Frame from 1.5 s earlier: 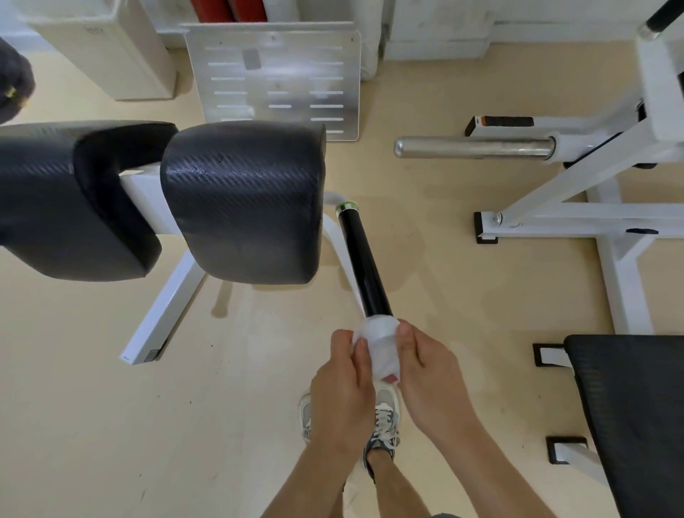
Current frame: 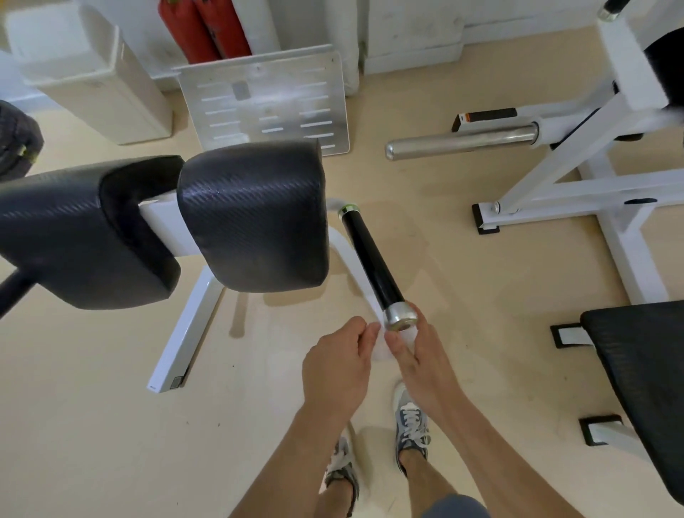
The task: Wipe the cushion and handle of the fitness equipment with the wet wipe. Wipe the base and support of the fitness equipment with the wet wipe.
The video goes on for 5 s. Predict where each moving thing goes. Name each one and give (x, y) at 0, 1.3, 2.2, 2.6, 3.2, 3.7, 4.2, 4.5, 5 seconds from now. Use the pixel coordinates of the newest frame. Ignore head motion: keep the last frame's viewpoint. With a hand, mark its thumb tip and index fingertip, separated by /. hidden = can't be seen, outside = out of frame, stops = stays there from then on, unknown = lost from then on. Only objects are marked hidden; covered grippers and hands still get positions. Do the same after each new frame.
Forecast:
white wet wipe: (393, 342) outside (11, 387) (125, 362) (162, 360) (170, 343) (181, 329) hidden hidden
left hand: (375, 320)/(362, 350) outside outside (107, 337)/(122, 339) (160, 354)/(172, 338) (155, 336)/(171, 334) (152, 329)/(167, 328) (173, 355)/(187, 346) (194, 314)/(202, 308)
right hand: (386, 325)/(398, 304) outside (56, 383)/(56, 389) (151, 352)/(157, 364) (185, 353)/(202, 359) (169, 343)/(192, 344) (181, 328)/(202, 322) (186, 326)/(205, 321) (210, 301)/(213, 300)

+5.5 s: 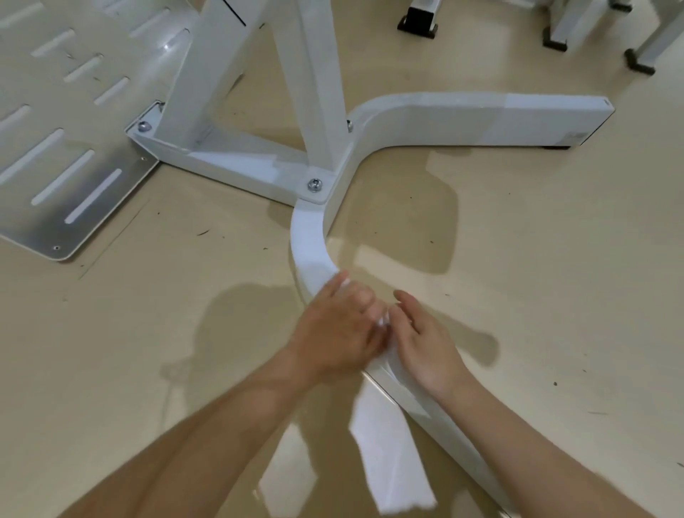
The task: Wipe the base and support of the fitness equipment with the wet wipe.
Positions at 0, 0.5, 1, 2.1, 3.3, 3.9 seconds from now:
white wet wipe: hidden (321, 254) (312, 221) (381, 303) hidden (473, 447)
left hand: (383, 319)/(372, 315) (335, 244)/(300, 217) (328, 243)/(304, 205) (413, 375)/(408, 355) (242, 352)/(264, 354) (309, 278)/(367, 306)
right hand: (394, 303)/(394, 284) (354, 281)/(363, 319) (348, 290)/(358, 312) (410, 290)/(391, 288) (375, 364)/(405, 336) (497, 405)/(501, 443)

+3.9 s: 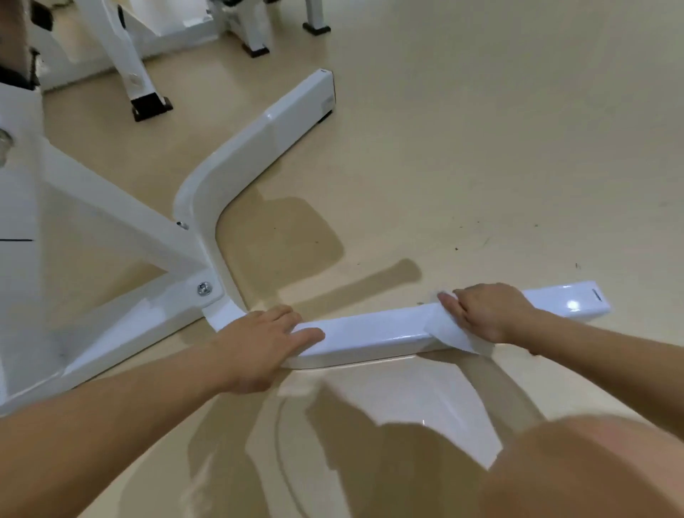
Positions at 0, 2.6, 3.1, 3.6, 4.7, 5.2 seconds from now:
white wet wipe: (454, 329) (144, 227) (231, 325) (262, 346) hidden (301, 328)
left hand: (270, 349)/(323, 324) (86, 250)/(129, 215) (200, 313)/(226, 270) (244, 319)/(273, 289) (193, 366)/(221, 351) (145, 376)/(172, 367)
right hand: (440, 295)/(463, 310) (165, 220)/(174, 226) (238, 320)/(247, 314) (252, 319)/(274, 317) (252, 355)/(278, 317) (304, 326)/(309, 325)

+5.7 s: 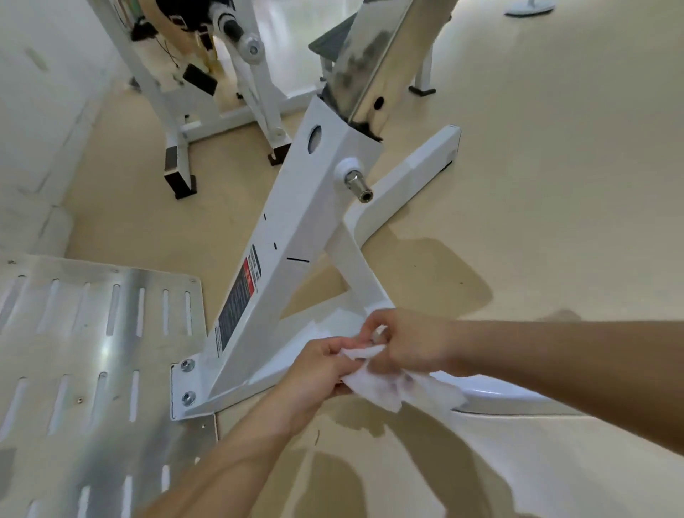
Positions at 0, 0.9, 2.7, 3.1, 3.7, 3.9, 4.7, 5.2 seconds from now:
white wet wipe: (385, 381) (344, 319) hidden (255, 242) (324, 131) (304, 112) (235, 278) (237, 272)
left hand: (367, 362)/(377, 355) (340, 316)/(333, 289) unknown
right hand: (373, 368)/(362, 346) (343, 374)/(338, 345) unknown

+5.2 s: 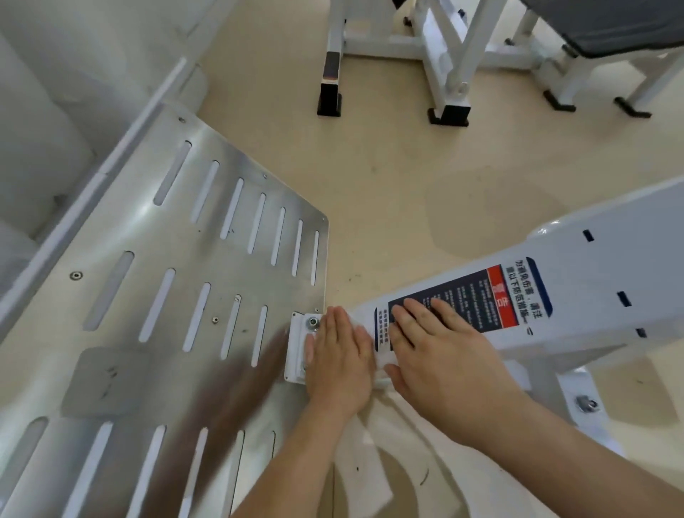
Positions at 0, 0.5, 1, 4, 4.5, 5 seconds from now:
white wet wipe: (502, 291) (515, 287) (529, 283) hidden hidden hidden
left hand: (356, 326)/(338, 304) (386, 325)/(357, 290) (538, 295)/(502, 241) unknown
right hand: (395, 364)/(413, 343) (406, 362)/(405, 330) (623, 287)/(613, 245) unknown

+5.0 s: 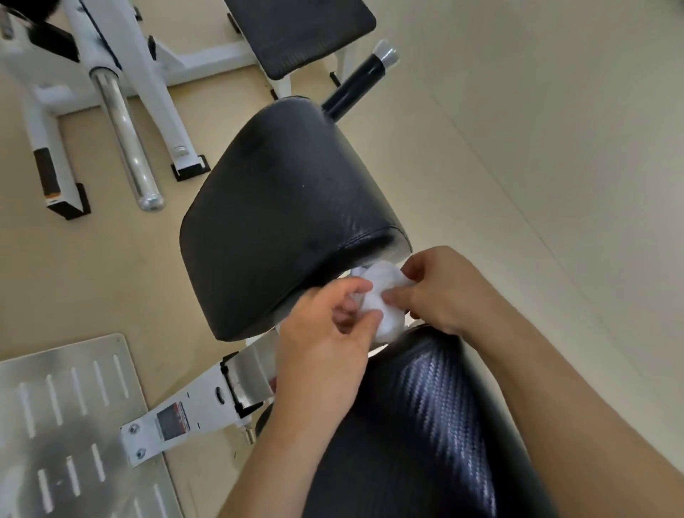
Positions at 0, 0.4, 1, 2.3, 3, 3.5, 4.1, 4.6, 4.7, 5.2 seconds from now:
white wet wipe: (383, 298) (385, 276) (391, 288) (293, 321) (266, 351) (340, 343) (362, 309) outside outside outside
left hand: (377, 311)/(377, 288) (346, 331)/(403, 302) (295, 302)/(327, 291) (248, 375)/(272, 358) (238, 416)/(264, 384) (338, 343)/(349, 382) (325, 369)/(352, 349) outside outside outside
right hand: (384, 296)/(401, 295) (330, 319)/(350, 271) (352, 298)/(378, 269) (276, 365)/(284, 327) (272, 398)/(276, 388) (344, 333)/(367, 358) (345, 359)/(350, 365) outside outside outside

